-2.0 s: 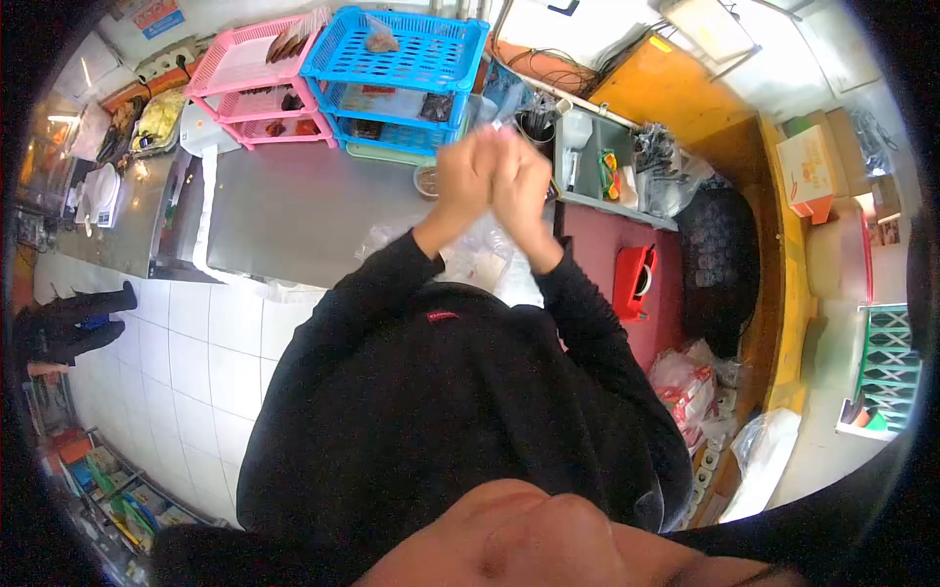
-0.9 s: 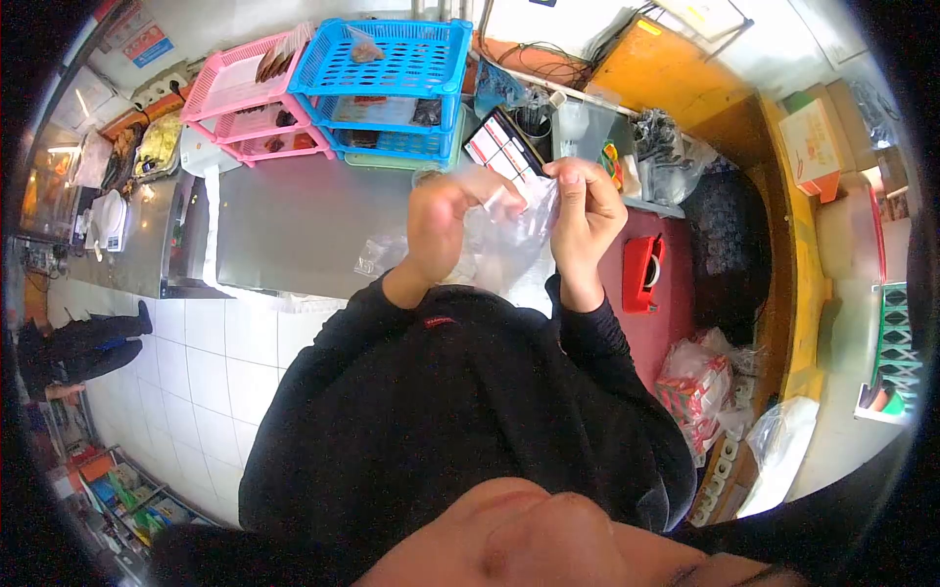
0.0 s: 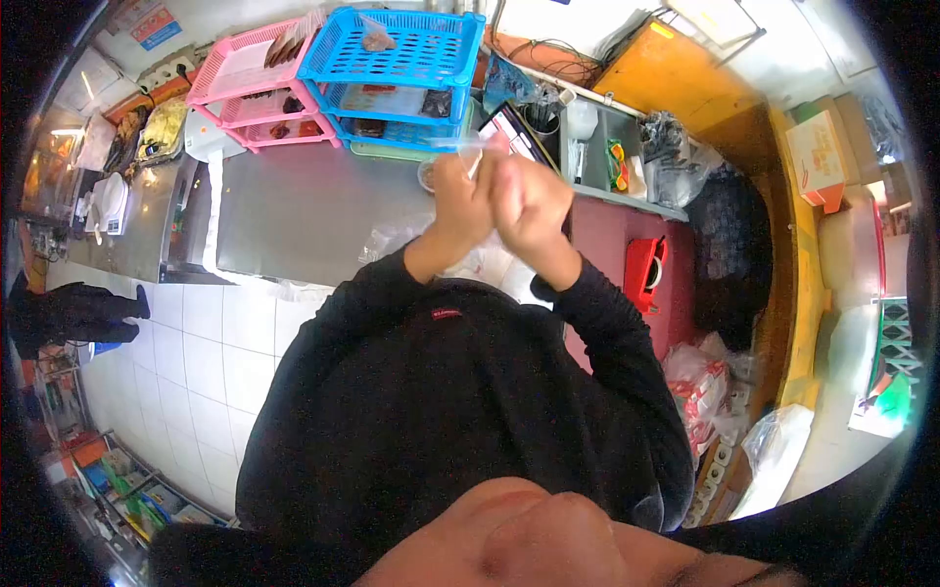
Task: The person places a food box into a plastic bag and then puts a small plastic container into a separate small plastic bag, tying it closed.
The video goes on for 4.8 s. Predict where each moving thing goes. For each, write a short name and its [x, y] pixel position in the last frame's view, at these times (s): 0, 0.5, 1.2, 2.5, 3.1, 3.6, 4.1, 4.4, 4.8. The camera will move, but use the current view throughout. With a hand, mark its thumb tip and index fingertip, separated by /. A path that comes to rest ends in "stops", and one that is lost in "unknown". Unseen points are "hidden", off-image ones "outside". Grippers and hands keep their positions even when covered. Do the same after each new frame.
small clear plastic bag: [473, 150] [497, 124] [481, 164] [523, 198] [513, 170] [510, 195] [506, 193] [508, 181] [512, 177]
left hand: [501, 153]/[507, 156] [490, 124]/[496, 158] [447, 143]/[479, 158] [503, 201]/[513, 185] [484, 167]/[463, 154] [499, 184]/[491, 145] [495, 185]/[485, 147] [494, 182]/[484, 153] [498, 185]/[490, 159]
right hand: [492, 163]/[492, 178] [480, 147]/[477, 163] [513, 179]/[507, 157] [545, 156]/[548, 150] [492, 184]/[512, 171] [520, 177]/[517, 166] stops

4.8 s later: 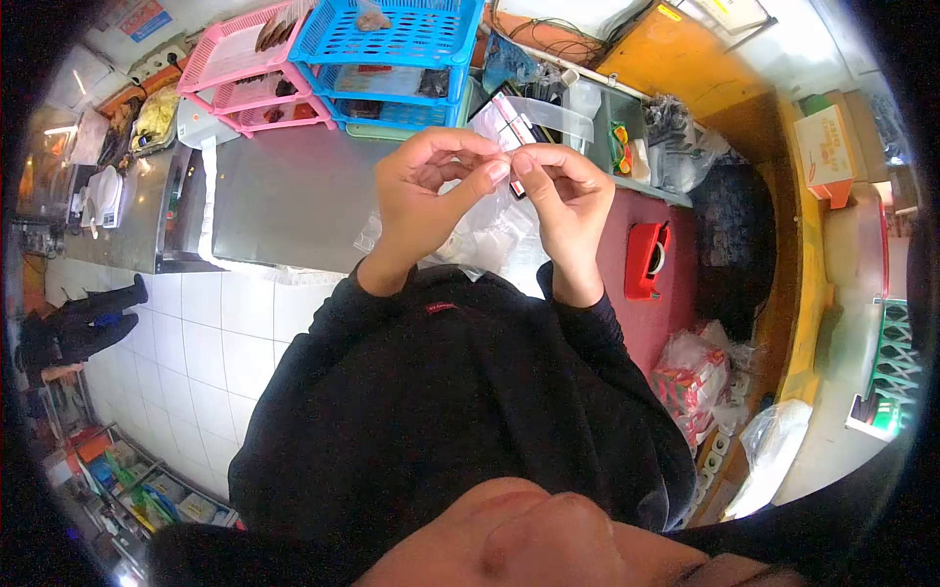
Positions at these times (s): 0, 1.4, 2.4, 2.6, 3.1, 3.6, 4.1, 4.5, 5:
small clear plastic bag: [511, 161] [526, 154] [506, 125] [462, 138] [452, 95] [466, 161] [495, 168] [494, 145] [482, 129]
left hand: [496, 170]/[488, 142] [492, 159]/[497, 140] [507, 145]/[500, 178] [475, 112]/[474, 155] [477, 105]/[468, 140] [425, 102]/[451, 126] [387, 169]/[364, 132] [503, 160]/[488, 116] [464, 132]/[463, 116]
right hand: [519, 163]/[517, 155] [515, 140]/[529, 127] [503, 122]/[498, 135] [474, 152]/[477, 167] [467, 127]/[462, 134] [496, 146]/[494, 142] [525, 152]/[538, 143] [513, 155]/[521, 144] [501, 161]/[500, 139]

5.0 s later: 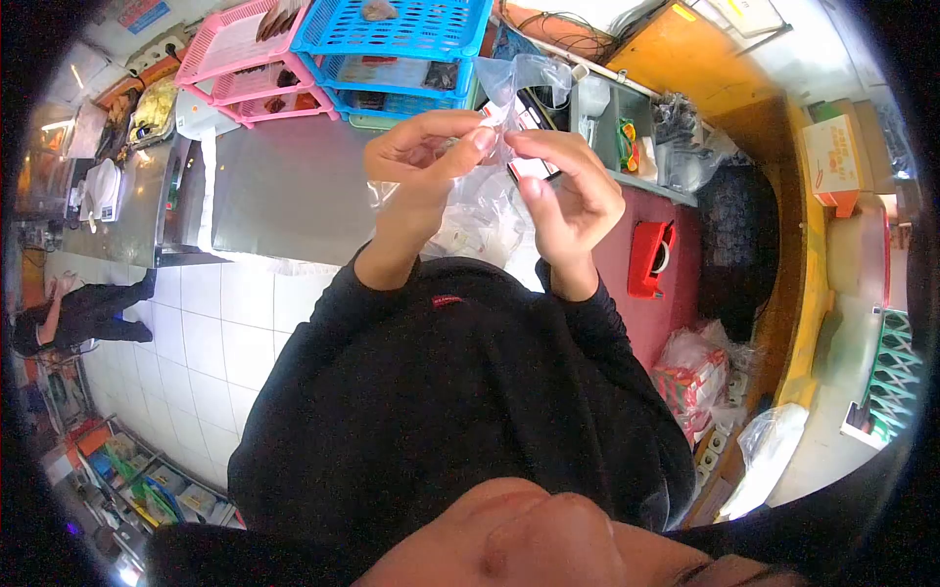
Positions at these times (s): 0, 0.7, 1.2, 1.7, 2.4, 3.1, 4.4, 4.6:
small clear plastic bag: [501, 135] [494, 150] [491, 151] [487, 158] [529, 176] [520, 154] [523, 159] [551, 132]
left hand: [482, 137]/[482, 120] [499, 155]/[504, 137] [496, 155]/[501, 137] [494, 153]/[499, 135] [443, 98]/[445, 86] [496, 119]/[508, 141] [531, 121]/[527, 149] [538, 130]/[529, 160]
right hand: [520, 169]/[520, 146] [521, 157]/[514, 146] [518, 156]/[510, 149] [517, 156]/[509, 150] [528, 157]/[536, 153] [545, 143]/[540, 144] [523, 147]/[517, 150] [554, 112]/[531, 123]

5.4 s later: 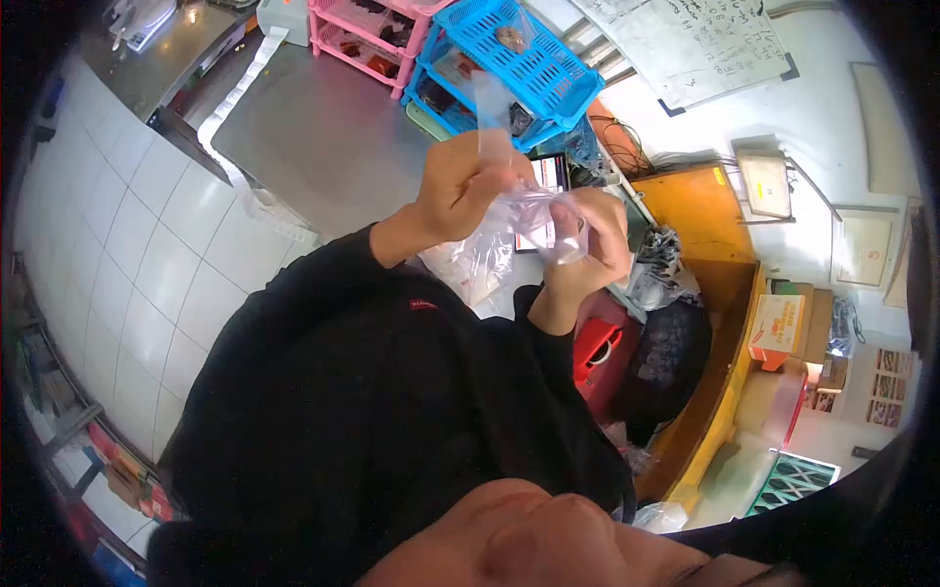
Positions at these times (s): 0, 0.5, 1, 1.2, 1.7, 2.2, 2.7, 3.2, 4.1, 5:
small clear plastic bag: [526, 203] [489, 173] [450, 139] [441, 138] [460, 144] [472, 148] [472, 155] [453, 159] [444, 153] [368, 169]
small round plastic sauce container: [471, 182] [471, 182] hidden hidden hidden hidden hidden hidden hidden [446, 173]
left hand: [509, 165]/[523, 170] [483, 210]/[466, 168] [432, 147]/[444, 120] [434, 126]/[445, 118] [466, 146]/[459, 138] [453, 132]/[445, 124] [459, 171]/[453, 155] [420, 137]/[435, 131] [427, 174]/[437, 177] [345, 190]/[358, 168]
right hand: [563, 207]/[571, 200] [517, 217]/[521, 184] [490, 185]/[484, 152] [453, 173]/[456, 137] [483, 147]/[482, 151] [513, 162]/[519, 164] [479, 176]/[494, 157] [491, 163]/[488, 144] [451, 178]/[451, 162] [466, 172]/[472, 160]

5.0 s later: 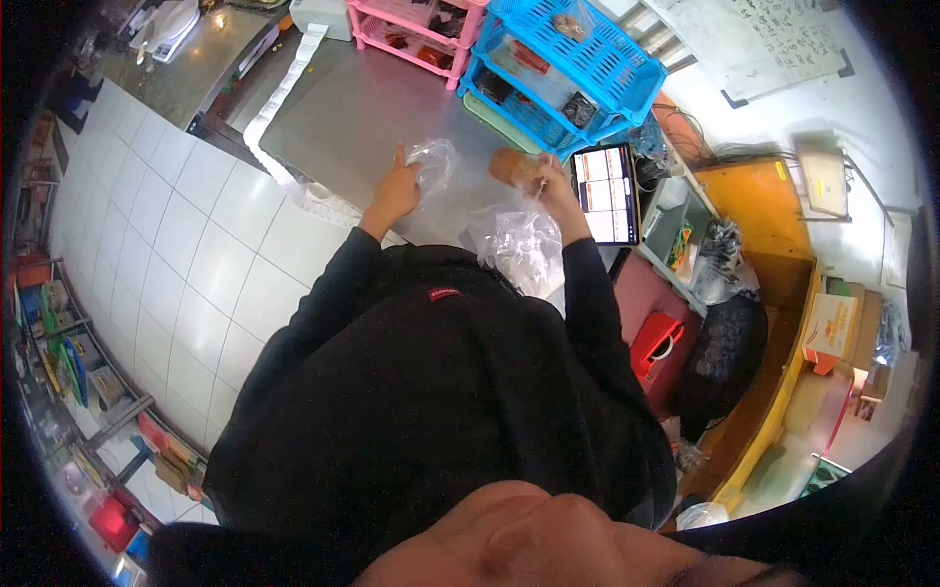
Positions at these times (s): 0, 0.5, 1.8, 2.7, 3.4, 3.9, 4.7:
small clear plastic bag: [430, 166] [482, 143] [473, 182] [452, 201] [450, 202] [448, 196] [463, 218]
small round plastic sauce container: [510, 166] [512, 154] [472, 185] [451, 208] [447, 208] [446, 203] [457, 218]
left hand: [408, 188]/[420, 165] [488, 187]/[497, 154] [446, 185]/[440, 171] [454, 172]/[468, 164] [451, 181]/[452, 174] [451, 169]/[453, 170] [432, 146]/[432, 139]
right hand: [534, 168]/[539, 155] [495, 163]/[514, 132] [509, 172]/[511, 160] [469, 173]/[458, 165] [462, 189]/[463, 175] [465, 187]/[464, 173] [490, 220]/[485, 217]

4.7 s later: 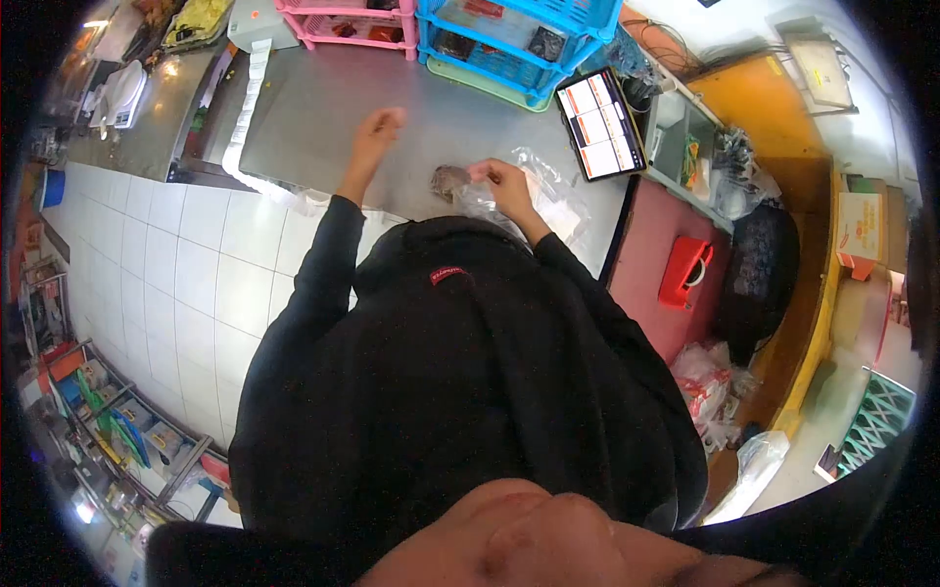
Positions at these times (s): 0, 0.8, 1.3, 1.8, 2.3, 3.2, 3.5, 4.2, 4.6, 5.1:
small clear plastic bag: [455, 182] [442, 146] stops
small round plastic sauce container: [449, 183] [442, 148] stops
red and white food box in a clear plastic bag: [535, 201] [535, 201] [547, 198] [625, 204] [608, 212] [699, 175] [702, 132] [592, 177] [571, 201] [557, 199]
left hand: [401, 118]/[400, 112] [453, 165]/[438, 134] [498, 197]/[502, 178] [582, 195]/[609, 148] [663, 303]/[693, 279] [665, 190]/[642, 128] [589, 133]/[600, 114] [573, 155]/[558, 154] [546, 194]/[529, 199] [536, 205]/[526, 205]
right hand: [482, 177]/[476, 176] [566, 194]/[572, 183] [563, 176]/[564, 173] [627, 223]/[639, 215] [626, 258]/[655, 227] [744, 131]/[709, 80] [730, 118]/[725, 88] [674, 131]/[672, 128] [652, 130]/[655, 130] [655, 123]/[654, 127]

